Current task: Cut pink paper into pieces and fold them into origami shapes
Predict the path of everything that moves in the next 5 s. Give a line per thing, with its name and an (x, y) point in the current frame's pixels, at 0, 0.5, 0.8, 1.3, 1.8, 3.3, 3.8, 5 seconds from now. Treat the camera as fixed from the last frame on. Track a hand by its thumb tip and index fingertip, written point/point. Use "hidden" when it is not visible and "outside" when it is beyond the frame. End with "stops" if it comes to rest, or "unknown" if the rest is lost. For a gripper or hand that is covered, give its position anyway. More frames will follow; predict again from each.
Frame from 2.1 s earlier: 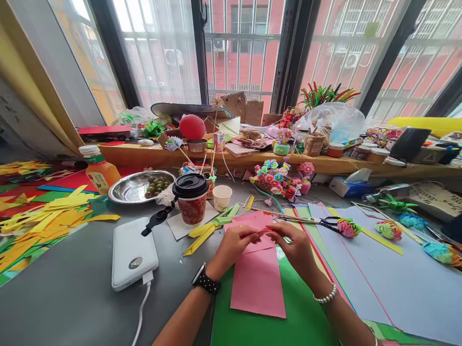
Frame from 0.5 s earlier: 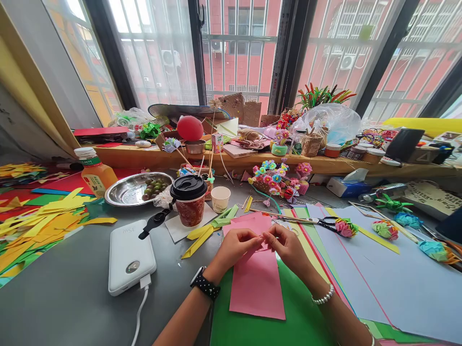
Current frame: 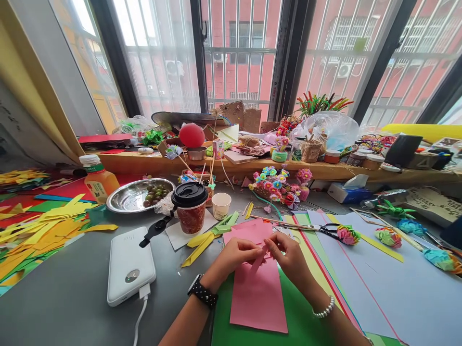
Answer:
folded pink paper strip: (260, 258) (261, 241) (262, 243) (261, 238) (263, 242) (258, 237) (253, 238) (283, 222)
left hand: (264, 251)/(267, 259) (257, 240)/(258, 247) (259, 243)/(261, 245) (254, 238)/(253, 240) (256, 241)/(255, 245) (255, 236)/(252, 233) (260, 238)/(258, 237) (249, 236)/(250, 232)
right hand: (266, 239)/(268, 250) (271, 235)/(272, 241) (266, 241)/(266, 245) (270, 237)/(271, 242) (270, 240)/(271, 244) (267, 240)/(263, 241) (265, 244)/(260, 244) (280, 235)/(278, 218)

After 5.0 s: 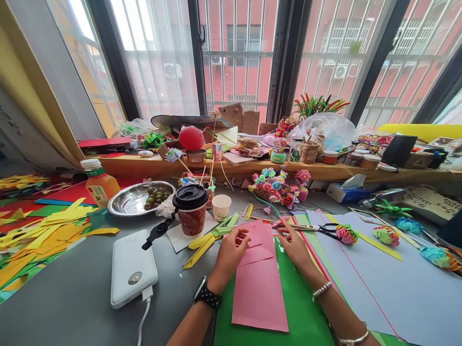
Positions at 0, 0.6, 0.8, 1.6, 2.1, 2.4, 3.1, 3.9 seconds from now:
folded pink paper strip: (283, 223) (249, 225) (242, 223) (227, 227) (219, 235) stops
left hand: (249, 237)/(251, 234) (252, 234)/(255, 233) (243, 229)/(246, 237) (239, 235)/(242, 239) outside/(61, 180) (151, 188)/(153, 188) (161, 195)/(160, 199) (136, 181)/(139, 178)
right hand: (280, 236)/(278, 219) (261, 247)/(249, 243) (261, 250)/(251, 251) (260, 250)/(254, 250) stops

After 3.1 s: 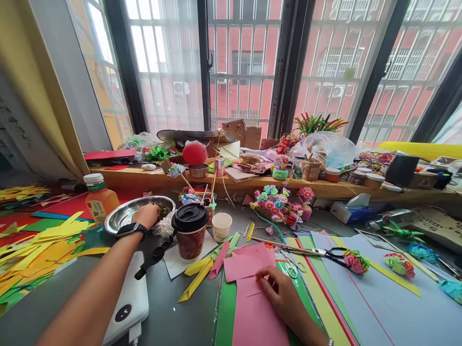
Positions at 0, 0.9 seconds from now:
left hand: (162, 214)/(160, 219) (138, 200)/(142, 197)

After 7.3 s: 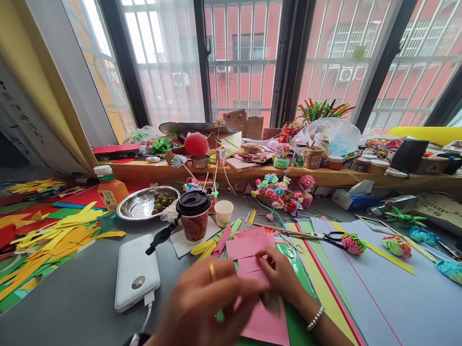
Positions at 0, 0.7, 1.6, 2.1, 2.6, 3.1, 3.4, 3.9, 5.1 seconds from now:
small pink paper piece: (243, 247) (243, 247) (243, 247) (243, 247) (243, 247) (243, 247) (250, 245) (248, 249) (252, 253)
right hand: (262, 258)/(256, 259) (261, 257)/(256, 260) (262, 258)/(256, 260) (269, 251)/(262, 250) (270, 250)/(264, 250) (271, 246)/(268, 249) (270, 246)/(273, 258) (270, 245)/(271, 255) (268, 250)/(266, 255)

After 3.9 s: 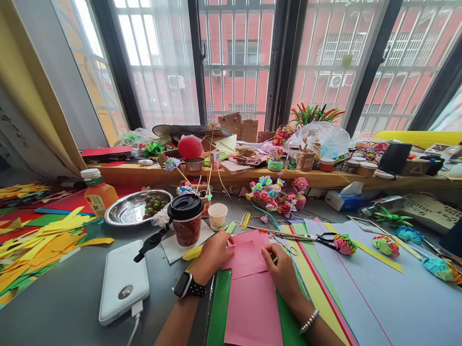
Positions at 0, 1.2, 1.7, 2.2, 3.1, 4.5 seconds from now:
small pink paper piece: (241, 253) (246, 257) (250, 251) (251, 241) (239, 247) (260, 275)
right hand: (264, 249)/(265, 259) (261, 254)/(259, 259) (266, 248)/(265, 253) (268, 246)/(266, 244) (255, 271)/(241, 252) (259, 252)/(258, 258)

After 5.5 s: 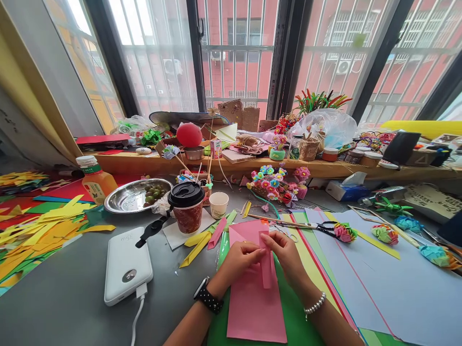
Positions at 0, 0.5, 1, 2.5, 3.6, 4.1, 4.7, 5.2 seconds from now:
small pink paper piece: (266, 259) (256, 244) (256, 244) (253, 240) (264, 261) (267, 263) stops
left hand: (266, 249)/(260, 268) (254, 235)/(258, 240) (254, 235)/(258, 241) (251, 235)/(252, 244) (265, 248)/(262, 256) (263, 245)/(261, 258) (256, 240)/(253, 254) (253, 237)/(245, 253)
right hand: (264, 236)/(267, 245) (261, 238)/(262, 251) (258, 243)/(261, 252) (254, 248)/(261, 258) (266, 234)/(265, 244) (264, 236)/(264, 247) (259, 243)/(259, 252) (256, 247)/(258, 257)

